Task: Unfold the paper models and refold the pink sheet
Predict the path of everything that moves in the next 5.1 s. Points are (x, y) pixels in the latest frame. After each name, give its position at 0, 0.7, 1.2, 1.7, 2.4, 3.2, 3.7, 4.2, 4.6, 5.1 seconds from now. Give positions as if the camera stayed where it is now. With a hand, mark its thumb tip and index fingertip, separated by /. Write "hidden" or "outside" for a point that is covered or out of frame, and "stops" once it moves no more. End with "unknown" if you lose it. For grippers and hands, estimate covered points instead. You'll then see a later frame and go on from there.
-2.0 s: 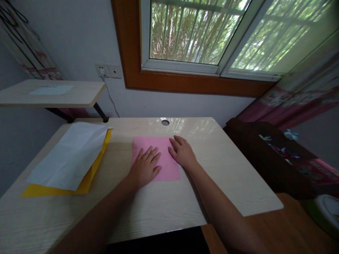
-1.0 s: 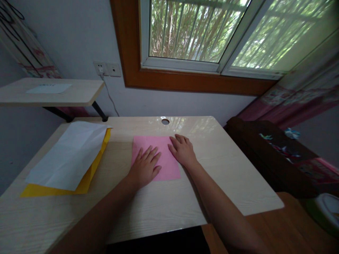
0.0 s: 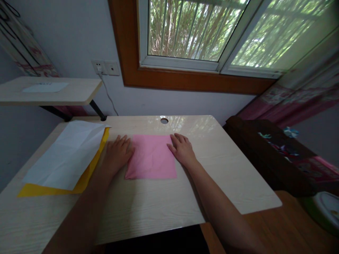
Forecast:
pink paper sheet: (151, 155) (152, 155) (154, 154) (156, 154) (156, 150) (155, 146) (157, 147) (154, 146) (154, 150) (155, 152)
left hand: (133, 148)/(132, 140) (127, 148)/(134, 143) (131, 150)/(137, 148) (134, 153)/(139, 151) (135, 154)/(141, 150) (138, 153)/(143, 151) (139, 151)/(142, 149) (137, 145)/(131, 133) (139, 148)/(137, 138) (140, 148)/(140, 144)
right hand: (169, 144)/(171, 135) (174, 154)/(168, 146) (175, 150)/(170, 146) (175, 149)/(170, 146) (176, 147)/(172, 144) (175, 148)/(172, 147) (172, 151)/(170, 150) (169, 153)/(168, 150) (168, 151)/(168, 141) (170, 148)/(174, 147)

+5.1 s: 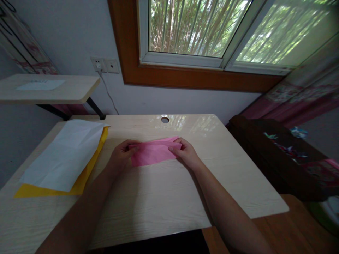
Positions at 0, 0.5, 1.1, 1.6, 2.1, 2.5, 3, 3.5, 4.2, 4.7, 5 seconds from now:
pink paper sheet: (154, 152) (157, 155) (150, 171) (152, 155) (156, 153) (157, 152) (155, 153) (156, 153) (158, 152) (160, 150) (160, 146)
left hand: (139, 148)/(139, 144) (142, 151)/(143, 147) (148, 159)/(148, 162) (145, 148)/(144, 151) (148, 151)/(145, 154) (149, 151)/(145, 155) (152, 155)/(151, 152) (153, 155)/(152, 156) (150, 151)/(149, 156) (151, 153)/(149, 157) (151, 155)/(150, 159)
right hand: (170, 148)/(174, 147) (173, 145)/(176, 133) (164, 154)/(164, 136) (164, 149)/(162, 143) (160, 152)/(163, 144) (161, 149)/(165, 141) (161, 150)/(163, 142) (154, 155)/(160, 139) (162, 146)/(163, 142) (165, 144)/(165, 141) (164, 144)/(167, 140)

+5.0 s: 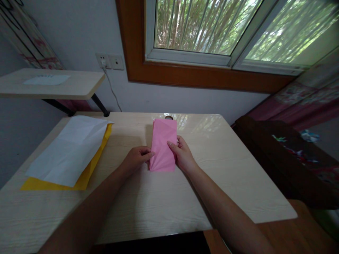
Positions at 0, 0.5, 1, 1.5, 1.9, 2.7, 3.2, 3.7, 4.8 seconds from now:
pink paper sheet: (164, 145) (163, 144) (165, 141) (170, 137) (172, 137) (167, 139) (160, 141) (155, 140) (161, 153)
left hand: (155, 154)/(153, 158) (154, 151)/(152, 157) (157, 156)/(154, 159) (157, 157)/(155, 151) (157, 162)/(159, 147) (153, 155)/(156, 154) (145, 146)/(144, 146) (138, 140)/(136, 140) (143, 142)/(142, 139)
right hand: (168, 143)/(171, 139) (163, 149)/(168, 139) (165, 146)/(171, 138) (170, 142)/(177, 136) (171, 141)/(178, 136) (169, 143)/(174, 135) (175, 140)/(166, 140) (170, 146)/(169, 148) (168, 148)/(170, 151)

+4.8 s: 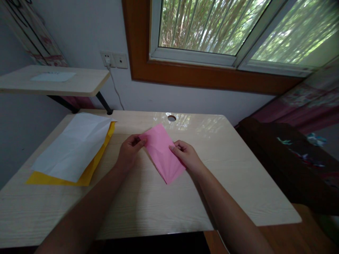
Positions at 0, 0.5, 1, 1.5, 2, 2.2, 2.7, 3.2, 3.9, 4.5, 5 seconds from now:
pink paper sheet: (163, 152) (167, 172) (162, 176) (158, 181) (161, 182) (161, 182) (158, 182) (158, 177) (162, 175) (164, 174) (167, 163)
left hand: (146, 140)/(144, 137) (154, 150)/(152, 150) (155, 150)/(154, 151) (155, 149)/(156, 152) (156, 150)/(156, 154) (157, 153)/(158, 153) (156, 149)/(155, 153) (157, 151)/(156, 140) (153, 146)/(154, 150) (151, 143)/(151, 150) (153, 144)/(154, 146)
right hand: (170, 147)/(173, 151) (165, 152)/(167, 138) (161, 154)/(163, 147) (162, 151)/(166, 151) (163, 151)/(167, 146) (163, 151)/(167, 145) (163, 150)/(167, 144) (162, 152)/(167, 142) (168, 145)/(170, 148) (169, 143)/(170, 145) (164, 150)/(169, 141)

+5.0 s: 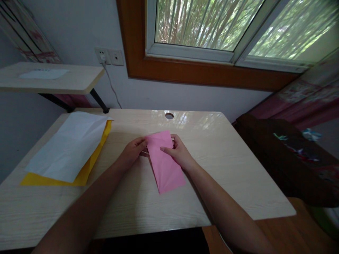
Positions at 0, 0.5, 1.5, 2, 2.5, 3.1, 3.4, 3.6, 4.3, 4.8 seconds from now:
pink paper sheet: (165, 161) (164, 157) (166, 144) (172, 138) (177, 136) (164, 146) (163, 144) (162, 146) (160, 148) (164, 143)
left hand: (150, 142)/(151, 144) (154, 149)/(152, 151) (156, 154)/(154, 155) (156, 153)/(155, 149) (151, 145)/(150, 139) (153, 146)/(151, 151) (152, 145)/(150, 150) (153, 146)/(151, 151) (150, 142)/(149, 146) (158, 155)/(157, 153)
right hand: (162, 148)/(166, 139) (163, 146)/(169, 136) (168, 142)/(174, 134) (174, 137)/(181, 131) (180, 134)/(184, 131) (167, 143)/(167, 139) (167, 144)/(165, 142) (167, 144)/(164, 143) (167, 143)/(168, 147) (171, 140)/(171, 142)

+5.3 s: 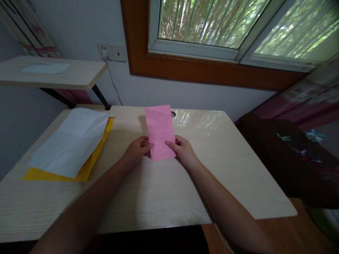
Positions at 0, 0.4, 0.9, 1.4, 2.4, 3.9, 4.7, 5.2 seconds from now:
pink paper sheet: (160, 133) (166, 128) (165, 128) (162, 132) (162, 146) (154, 173) (156, 172) (156, 176)
left hand: (156, 145)/(153, 143) (157, 149)/(153, 145) (155, 146)/(152, 135) (152, 147)/(158, 143) (155, 147)/(152, 133) (157, 150)/(156, 137) (157, 148)/(156, 137) (159, 151)/(159, 142)
right hand: (168, 142)/(168, 142) (170, 139)/(171, 139) (169, 140)/(171, 135) (167, 142)/(168, 136) (174, 137)/(172, 136) (161, 150)/(162, 143) (162, 149)/(163, 143) (163, 147)/(166, 147)

